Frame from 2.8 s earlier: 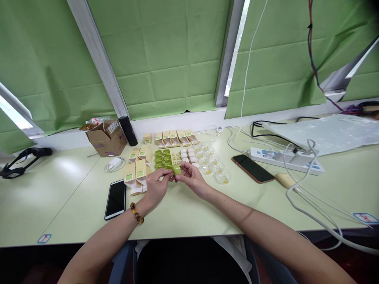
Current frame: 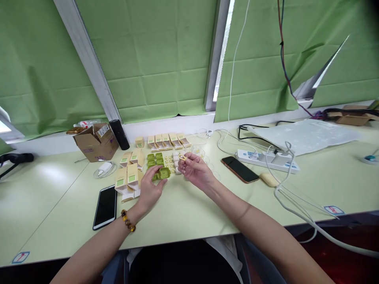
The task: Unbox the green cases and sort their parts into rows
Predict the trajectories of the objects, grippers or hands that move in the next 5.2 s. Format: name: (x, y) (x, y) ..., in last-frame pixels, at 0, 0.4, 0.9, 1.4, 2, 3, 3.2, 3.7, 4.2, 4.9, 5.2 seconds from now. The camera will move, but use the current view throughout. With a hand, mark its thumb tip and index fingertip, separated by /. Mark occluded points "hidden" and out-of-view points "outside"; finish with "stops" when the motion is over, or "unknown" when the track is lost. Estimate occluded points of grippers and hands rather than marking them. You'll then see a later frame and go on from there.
green square case lid: (164, 173) (156, 167) (157, 169) (158, 169) (160, 169) (160, 174) (162, 177) (164, 183) stops
small yellow plastic piece: (183, 159) (178, 167) hidden hidden (173, 177) stops
left hand: (165, 178)/(163, 167) (160, 171)/(152, 162) (161, 173)/(154, 163) (162, 173)/(155, 163) (163, 172)/(159, 162) (162, 171)/(160, 175) (161, 181)/(160, 188) (161, 189)/(161, 195) (160, 189)/(159, 195) (162, 176)/(159, 185) (151, 164)/(152, 169)
right hand: (185, 160)/(186, 159) (178, 167)/(176, 170) (178, 175)/(176, 176) (171, 181)/(174, 180) (166, 207)/(170, 205) stops

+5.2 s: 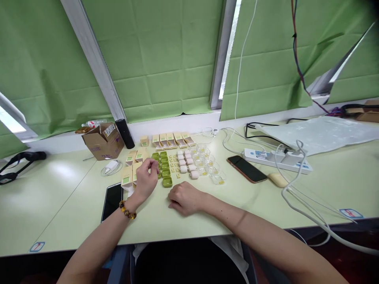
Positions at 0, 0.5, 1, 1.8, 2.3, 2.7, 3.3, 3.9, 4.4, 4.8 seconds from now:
small beige cardboard box: (144, 141) (144, 141) (145, 138) (147, 133) (175, 165) (188, 193) (186, 192) (184, 193) (186, 196) (178, 185)
left hand: (156, 162)/(157, 167) (142, 142)/(143, 136) (151, 144)/(149, 139) (149, 137)/(146, 130) (167, 172)/(169, 155) (178, 199)/(189, 181) (179, 200)/(181, 183) (183, 204)/(178, 186) (181, 203)/(178, 182) (174, 192)/(176, 178)
right hand: (172, 206)/(177, 204) (171, 205)/(176, 205) (171, 206)/(175, 204) (170, 207)/(173, 203) (187, 170)/(186, 175) (193, 169)/(193, 174) (198, 185)/(184, 177) (191, 183)/(185, 178) (189, 187)/(181, 179) (183, 186)/(179, 170)

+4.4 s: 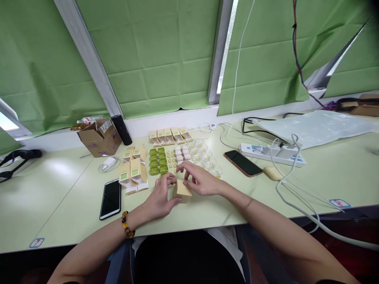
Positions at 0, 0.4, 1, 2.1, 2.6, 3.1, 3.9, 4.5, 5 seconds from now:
small beige cardboard box: (183, 190) (174, 181) (174, 180) (174, 175) (173, 176) (168, 177) (167, 179) (172, 176) (178, 197)
green case lid with white insert: hidden hidden hidden hidden hidden (172, 175) (176, 176) (190, 159) (188, 159)
left hand: (179, 198)/(175, 177) (171, 187)/(173, 173) (169, 186)/(175, 174) (168, 183)/(170, 174) (168, 183)/(172, 172) (167, 182)/(171, 166) (166, 182)/(174, 169) (169, 186)/(171, 167) (176, 209)/(181, 181)
right hand: (186, 182)/(178, 174) (180, 181)/(176, 165) (180, 185)/(172, 166) (189, 162)/(194, 150) (188, 175)/(177, 173) (185, 175)/(176, 173) (181, 173)/(181, 175) (197, 155)/(200, 159) (189, 153)/(193, 155)

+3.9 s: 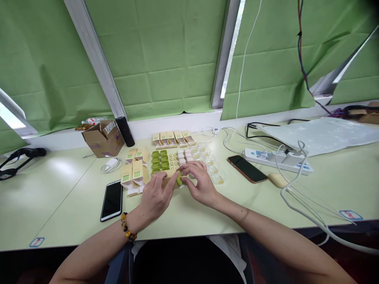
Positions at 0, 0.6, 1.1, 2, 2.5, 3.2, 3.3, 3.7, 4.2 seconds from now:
small beige cardboard box: (170, 182) (175, 180) (180, 201) (181, 201) (181, 201) (183, 189) (184, 175) (180, 159) (175, 160)
green case lid with white insert: (179, 179) (194, 163) (191, 162) (172, 161) (169, 164) (164, 196) (168, 196) (175, 197) (175, 197)
clear plastic case base: hidden (189, 167) (189, 168) (172, 165) (170, 169) (164, 201) (168, 203) (175, 204) (175, 204)
left hand: (169, 185)/(177, 172) (171, 189)/(174, 170) (178, 214)/(184, 185) (176, 166)/(171, 156) (173, 169)/(167, 159) (163, 204)/(165, 191) (165, 206)/(169, 193) (174, 209)/(176, 194) (180, 174)/(174, 155)
right hand: (183, 177)/(184, 179) (201, 159)/(204, 163) (193, 156)/(196, 159) (178, 160)/(178, 154) (170, 172)/(171, 161) (184, 194)/(180, 169) (187, 177)/(187, 154) (187, 154)/(183, 146) (180, 154)/(186, 148)

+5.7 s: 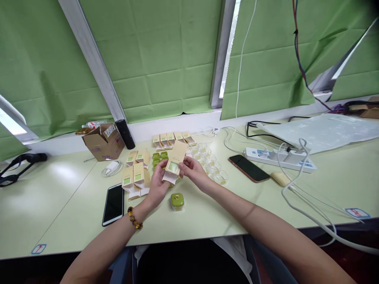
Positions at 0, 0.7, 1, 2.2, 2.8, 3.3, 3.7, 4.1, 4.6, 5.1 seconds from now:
small beige cardboard box: (176, 159) (176, 160) (177, 160) (180, 165) (158, 168) (136, 165) (138, 131) (142, 138) (149, 140) (149, 143)
left hand: (174, 179)/(169, 162) (172, 172)/(171, 164) (177, 176)/(170, 163) (172, 171)/(171, 171) (162, 165)/(162, 169) (156, 161)/(153, 166) (132, 134)/(132, 140) (143, 134)/(139, 134) (151, 140)/(147, 141) unknown
right hand: (178, 164)/(178, 162) (177, 165)/(178, 162) (178, 165)/(178, 162) (180, 165)/(179, 165) (193, 155)/(181, 160) (186, 161)/(178, 170) (181, 170)/(175, 179) (183, 176)/(179, 186) (184, 177)/(180, 186) (184, 170)/(185, 179)

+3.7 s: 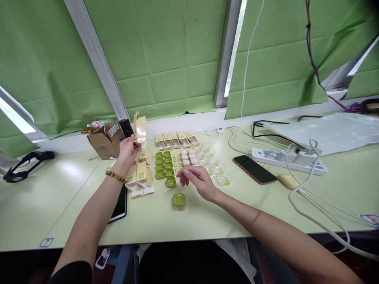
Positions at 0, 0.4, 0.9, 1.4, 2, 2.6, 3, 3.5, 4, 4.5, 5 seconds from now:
small beige cardboard box: (140, 130) (145, 138) (152, 140) stops
green case lid with white insert: (179, 200) (179, 200) (179, 200) (179, 200) (180, 198) (176, 177) (175, 178) (165, 171) stops
clear plastic case base: (180, 207) (180, 207) (180, 207) (180, 207) (181, 206) (181, 179) (179, 180) (187, 166) (193, 162) (200, 169) (213, 149)
left hand: (136, 133)/(136, 139) (146, 134)/(142, 134) (154, 139)/(150, 140) unknown
right hand: (184, 170)/(178, 179) (185, 177)/(182, 186) (186, 177)/(182, 186) (187, 170)/(187, 179) (192, 215)/(184, 194) (180, 185)/(177, 170) (177, 186)/(176, 172) (189, 170)/(189, 158) (193, 169)/(197, 164) (199, 169)/(193, 170) (219, 148)/(214, 154)

